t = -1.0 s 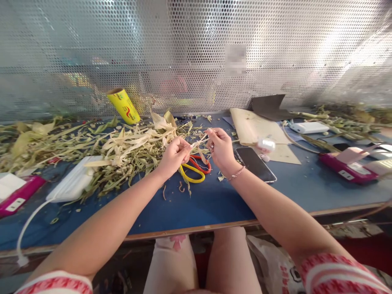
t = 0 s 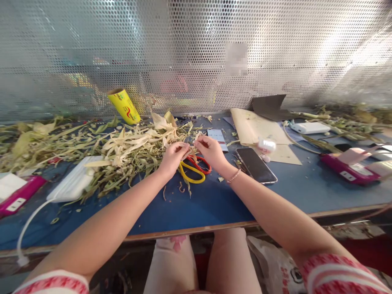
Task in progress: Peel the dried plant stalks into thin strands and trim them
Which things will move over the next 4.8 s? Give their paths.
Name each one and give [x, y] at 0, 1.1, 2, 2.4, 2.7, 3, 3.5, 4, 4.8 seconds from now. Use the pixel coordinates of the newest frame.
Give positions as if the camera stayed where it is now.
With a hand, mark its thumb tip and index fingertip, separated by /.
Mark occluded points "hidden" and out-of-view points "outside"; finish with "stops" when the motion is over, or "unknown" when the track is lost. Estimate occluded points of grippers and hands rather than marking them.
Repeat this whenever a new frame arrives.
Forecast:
knotted dried husk strand: [192, 148] [184, 149] [186, 147] [192, 147] stops
left hand: [192, 144]/[188, 148] [182, 142]/[178, 146] [183, 139]/[180, 145] [185, 141]/[185, 143] [189, 144]/[189, 145] [193, 149]/[192, 151] [191, 144]/[189, 151] [194, 149]/[193, 147] [190, 146]/[189, 144]
right hand: [194, 142]/[195, 147] [188, 147]/[189, 153] [187, 143]/[192, 148] [193, 140]/[198, 146] [193, 141]/[198, 146] [190, 145]/[193, 149] [191, 144]/[194, 147] [190, 144]/[197, 146] [193, 147]/[189, 146]

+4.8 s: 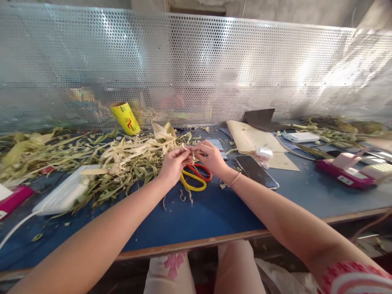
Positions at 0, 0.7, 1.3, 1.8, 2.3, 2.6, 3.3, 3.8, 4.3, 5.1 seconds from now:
left hand: [192, 152]/[191, 150] [192, 153]/[188, 155] [195, 155]/[192, 154] [190, 154]/[189, 156] [190, 154]/[189, 157] [195, 156]/[192, 157] [191, 151]/[190, 158] [191, 152]/[190, 158] [194, 154]/[193, 159] [194, 153]/[191, 155]

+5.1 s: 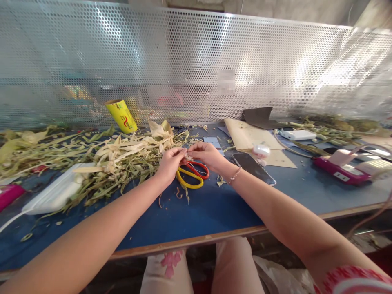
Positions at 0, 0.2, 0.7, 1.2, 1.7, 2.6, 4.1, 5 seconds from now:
right hand: [187, 155]/[189, 153] [187, 155]/[190, 153] [190, 153]/[192, 151] [190, 149]/[192, 149] [191, 146]/[193, 152] [190, 142]/[190, 149] [196, 135]/[200, 149] [201, 132]/[206, 147]

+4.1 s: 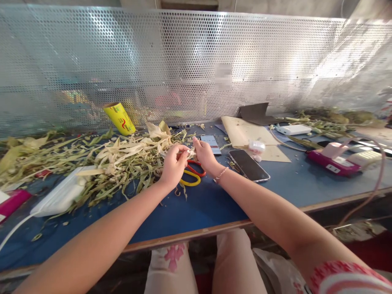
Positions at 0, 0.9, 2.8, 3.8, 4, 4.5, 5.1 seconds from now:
knotted dried husk strand: [191, 153] [190, 150] [177, 152] [179, 154] [182, 153] [186, 158] [188, 157]
left hand: [188, 151]/[188, 152] [184, 147]/[181, 149] [179, 150]/[177, 155] unknown
right hand: [192, 135]/[196, 149] [197, 132]/[202, 146] [177, 155]/[183, 159] [179, 150]/[187, 153] [183, 147]/[190, 150] [187, 150]/[191, 149] [186, 149]/[191, 151]

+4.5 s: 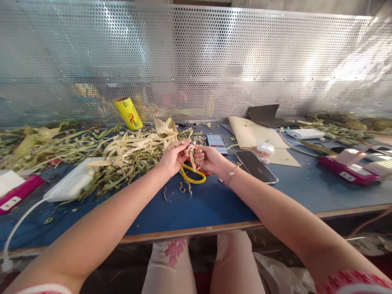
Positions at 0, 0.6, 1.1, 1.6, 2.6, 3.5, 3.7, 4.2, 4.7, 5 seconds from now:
knotted dried husk strand: [192, 154] [194, 154] [196, 154] [194, 151] [208, 151] [191, 172] [190, 171] [195, 172] [198, 170] [195, 175]
left hand: [186, 146]/[189, 141] [190, 145]/[192, 144] [194, 150]/[191, 152] [188, 145]/[186, 149] [187, 143]/[184, 149] [197, 150]/[193, 152] [195, 149]/[194, 153] [159, 143]/[167, 139] [162, 147]/[166, 143] [164, 152]/[169, 149]
right hand: [194, 147]/[197, 146] [193, 146]/[198, 148] [192, 147]/[196, 147] [195, 149]/[193, 146] [188, 146]/[192, 148] [190, 148]/[195, 152] [193, 146]/[197, 150] [195, 154]/[202, 158] [198, 153]/[194, 152] [196, 157]/[193, 158]

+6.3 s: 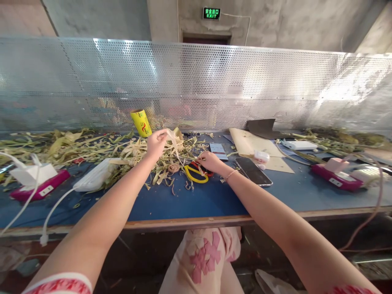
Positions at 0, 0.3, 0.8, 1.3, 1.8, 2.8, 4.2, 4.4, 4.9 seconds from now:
pale flat dried husk strip: [173, 141] [182, 142] [193, 152] stops
left hand: [168, 137]/[169, 132] [183, 143]/[182, 138] [195, 157]/[193, 149] [195, 152]/[194, 153] [196, 152]/[196, 154] [196, 152]/[194, 154] [196, 152]/[193, 156] [198, 150]/[194, 156] [196, 148]/[193, 153]
right hand: [198, 160]/[199, 165] [195, 153]/[195, 150] stops

